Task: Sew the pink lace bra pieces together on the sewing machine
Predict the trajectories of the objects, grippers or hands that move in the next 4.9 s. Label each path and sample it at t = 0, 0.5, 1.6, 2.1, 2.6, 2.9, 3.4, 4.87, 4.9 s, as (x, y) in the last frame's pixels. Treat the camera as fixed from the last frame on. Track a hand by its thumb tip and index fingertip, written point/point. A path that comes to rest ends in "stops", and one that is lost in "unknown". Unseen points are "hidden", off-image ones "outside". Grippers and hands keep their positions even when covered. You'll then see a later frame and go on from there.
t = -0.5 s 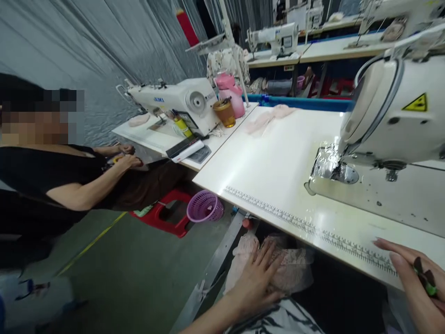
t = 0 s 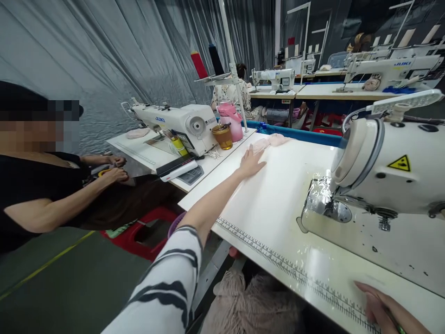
green thread snips: hidden (404, 329) outside (284, 331) (274, 325) (279, 291) outside (260, 311) (260, 311)
chain of pink lace bra pieces: (264, 144) (281, 204) (294, 232) (293, 247) (291, 244) (291, 239) (274, 266) (275, 251) (275, 251)
left hand: (265, 161)/(264, 152) outside (280, 286)/(275, 295) (272, 333)/outside (262, 317)/outside (246, 293)/(255, 303) (264, 276)/(281, 291) outside outside

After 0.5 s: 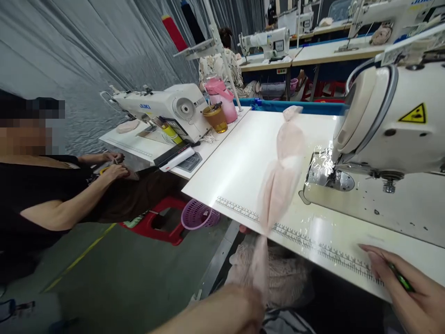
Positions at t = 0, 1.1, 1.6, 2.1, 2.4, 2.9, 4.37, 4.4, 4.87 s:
green thread snips: (398, 276) (404, 279) (291, 286) (282, 283) (284, 256) outside (268, 274) (269, 274) (275, 284)
chain of pink lace bra pieces: (282, 181) (295, 204) (295, 219) (293, 216) (293, 212) (278, 237) (278, 223) stops
left hand: (245, 325)/outside (285, 252)/(281, 260) (280, 290)/(273, 304) (271, 278)/(260, 305) (255, 261)/(264, 268) (269, 246)/(286, 257) (267, 313)/(271, 310) (268, 314)/(271, 309) (262, 315)/(255, 312)
right hand: (370, 266)/(365, 251) (383, 274)/(377, 250) (290, 293)/(280, 282) (282, 295)/(273, 281) (296, 255)/(276, 242) outside (269, 276)/(272, 296) (268, 276)/(271, 295) (275, 291)/(267, 285)

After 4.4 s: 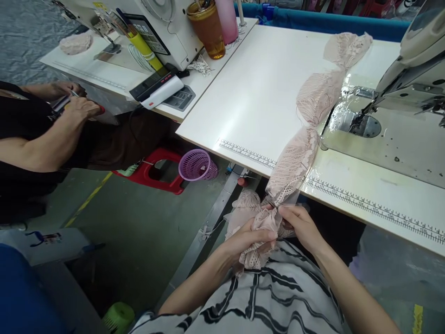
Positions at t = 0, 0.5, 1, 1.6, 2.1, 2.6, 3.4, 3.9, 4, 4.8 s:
green thread snips: (277, 208) (283, 216) (259, 258) (274, 230) (284, 213) (283, 217) (302, 237) (243, 277) (231, 277) (275, 200)
chain of pink lace bra pieces: (293, 162) (296, 161) (292, 166) (302, 158) (293, 167) (290, 168) (286, 177) (283, 183) (277, 203) (287, 164)
left hand: (277, 235)/(277, 233) (272, 236)/(263, 235) (268, 195)/(272, 203) (283, 207)/(295, 219) (273, 242)/(270, 240) (273, 243)/(267, 247) unknown
right hand: (278, 209)/(278, 224) (283, 220)/(274, 216) (270, 244)/(257, 246) (313, 251)/(281, 241) (284, 216)/(271, 214) (283, 219)/(275, 222) (296, 220)/(281, 209) (231, 297)/(232, 296) (217, 306)/(223, 302) (277, 200)/(265, 203)

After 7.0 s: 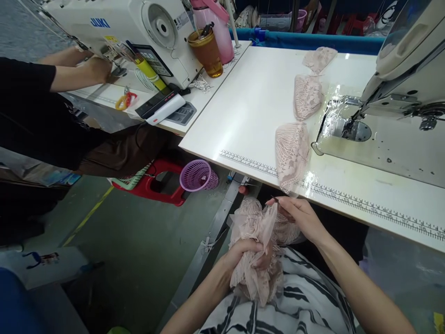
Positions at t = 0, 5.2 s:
green thread snips: (277, 200) (383, 179)
chain of pink lace bra pieces: (289, 172) (288, 222)
left hand: (260, 247)/(261, 254) (285, 226)/(290, 205)
right hand: (279, 199)/(268, 206) (444, 219)/(429, 197)

